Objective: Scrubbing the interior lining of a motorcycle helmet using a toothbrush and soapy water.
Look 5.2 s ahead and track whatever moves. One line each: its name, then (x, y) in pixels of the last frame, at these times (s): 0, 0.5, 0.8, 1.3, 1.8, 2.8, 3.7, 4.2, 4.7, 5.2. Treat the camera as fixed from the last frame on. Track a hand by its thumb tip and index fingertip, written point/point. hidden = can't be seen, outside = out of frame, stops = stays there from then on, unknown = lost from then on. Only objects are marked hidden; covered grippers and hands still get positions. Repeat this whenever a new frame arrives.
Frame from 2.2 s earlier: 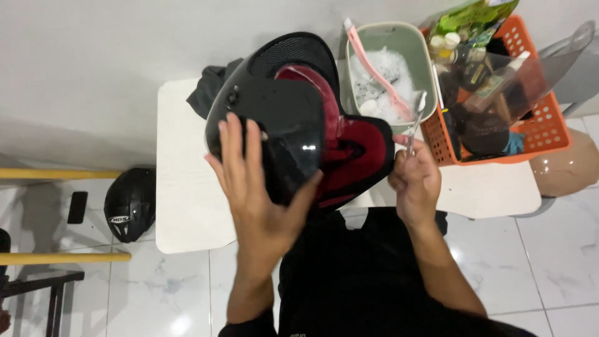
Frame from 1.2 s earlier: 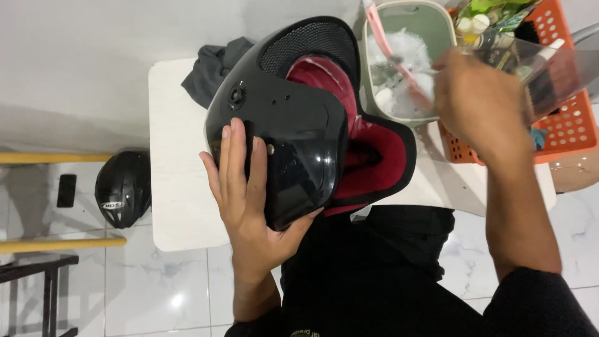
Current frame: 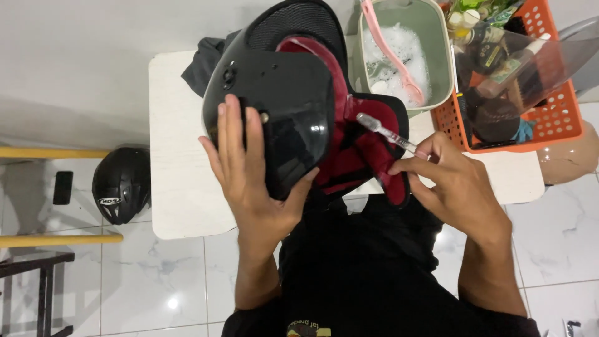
black helmet with red lining: (299, 103) (311, 105) (311, 104) (309, 94) (308, 95) (309, 93) (307, 91) (310, 96) stops
clear toothbrush: (393, 137) (367, 116) (365, 102) (366, 80) (361, 79) (408, 55) (357, 77) (358, 47) (347, 36) (353, 79)
left hand: (316, 164)/(252, 113) (332, 169)/(275, 113) (332, 169)/(279, 107) (316, 141)/(268, 77) (311, 132)/(267, 65) (293, 112)/(248, 45) (300, 110)/(261, 39) (303, 111)/(265, 41) (299, 99)/(264, 30) (298, 104)/(263, 33)
right hand: (415, 172)/(394, 170) (386, 119)/(391, 107) (375, 97)/(382, 92) (374, 80)/(382, 85) (366, 82)/(381, 84) (427, 56)/(426, 62) (367, 84)/(361, 80) (362, 45)/(378, 43) (361, 42)/(371, 41) (368, 78)/(368, 72)

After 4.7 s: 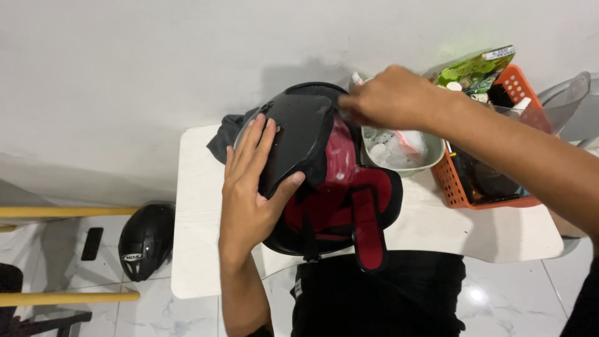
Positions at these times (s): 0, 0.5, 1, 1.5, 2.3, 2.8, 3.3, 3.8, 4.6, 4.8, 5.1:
black helmet with red lining: (314, 172) (314, 171) (314, 172) (317, 167) (319, 168) (315, 170) (319, 168) (323, 170) (303, 162) (303, 158) (295, 153)
clear toothbrush: (344, 114) (353, 147) (342, 121) (351, 128) (347, 135) (355, 106) (367, 130) (355, 124) (397, 134) (382, 137) (394, 128)
left hand: (301, 173)/(273, 123) (301, 177)/(272, 125) (302, 175)/(272, 124) (297, 168)/(265, 119) (298, 164)/(270, 117) (291, 167)/(264, 118) (297, 167)/(270, 117) (305, 170)/(273, 119) (250, 154)/(252, 107) (284, 128)/(263, 99) (271, 107)/(261, 81)
right hand: (356, 118)/(365, 117) (365, 146)/(365, 140) (343, 125)/(348, 122) (359, 126)/(365, 130) (359, 137)/(345, 137) (359, 110)/(365, 115) (371, 139)/(367, 135) (360, 123)/(364, 117) (404, 134)/(409, 132) (393, 137)/(393, 134) (401, 133)/(402, 130)

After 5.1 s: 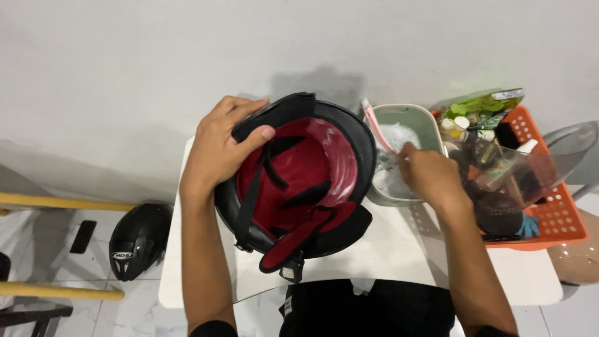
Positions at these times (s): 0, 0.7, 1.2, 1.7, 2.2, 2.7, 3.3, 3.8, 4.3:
black helmet with red lining: (295, 176) (296, 159) (303, 179) stops
clear toothbrush: (397, 157) (410, 174) (415, 168) (393, 159) (423, 144) (345, 132) (329, 141) (335, 141) (344, 139)
left hand: (276, 128)/(269, 102) (270, 110)/(255, 94) (277, 130)/(260, 114) (265, 114)/(263, 111) (253, 102)/(262, 105) (260, 103)/(264, 106) (263, 104)/(265, 108) stops
right hand: (403, 163)/(404, 159) (415, 184)/(415, 174) (423, 184)/(422, 175) (399, 170)/(399, 169) (435, 153)/(439, 142) (355, 142)/(355, 135) (338, 145)/(337, 139) (345, 149)/(344, 140) (358, 152)/(357, 143)

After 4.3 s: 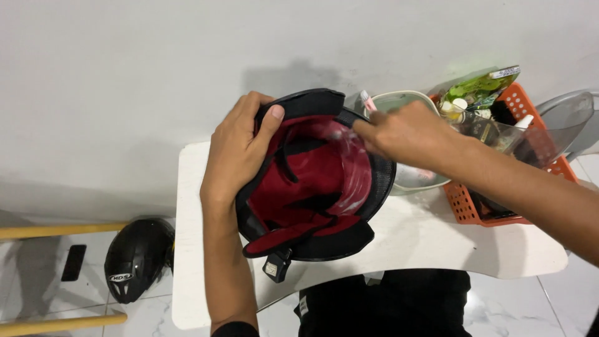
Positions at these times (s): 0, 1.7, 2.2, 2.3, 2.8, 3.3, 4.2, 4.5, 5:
black helmet with red lining: (315, 177) (308, 156) (308, 156) (308, 156) (308, 156) (314, 161) (318, 169) (317, 165) (320, 169)
clear toothbrush: (354, 133) (350, 133) (351, 134) (352, 139) (356, 129) (384, 121) (403, 129) (408, 117) (418, 125)
right hand: (370, 145)/(368, 135) (361, 140)/(369, 127) (365, 143)/(364, 131) (366, 144)/(368, 133) (374, 137)/(374, 125) (401, 131)/(403, 121) (407, 141)/(410, 131) (417, 127)/(418, 123) (417, 127)/(423, 121)

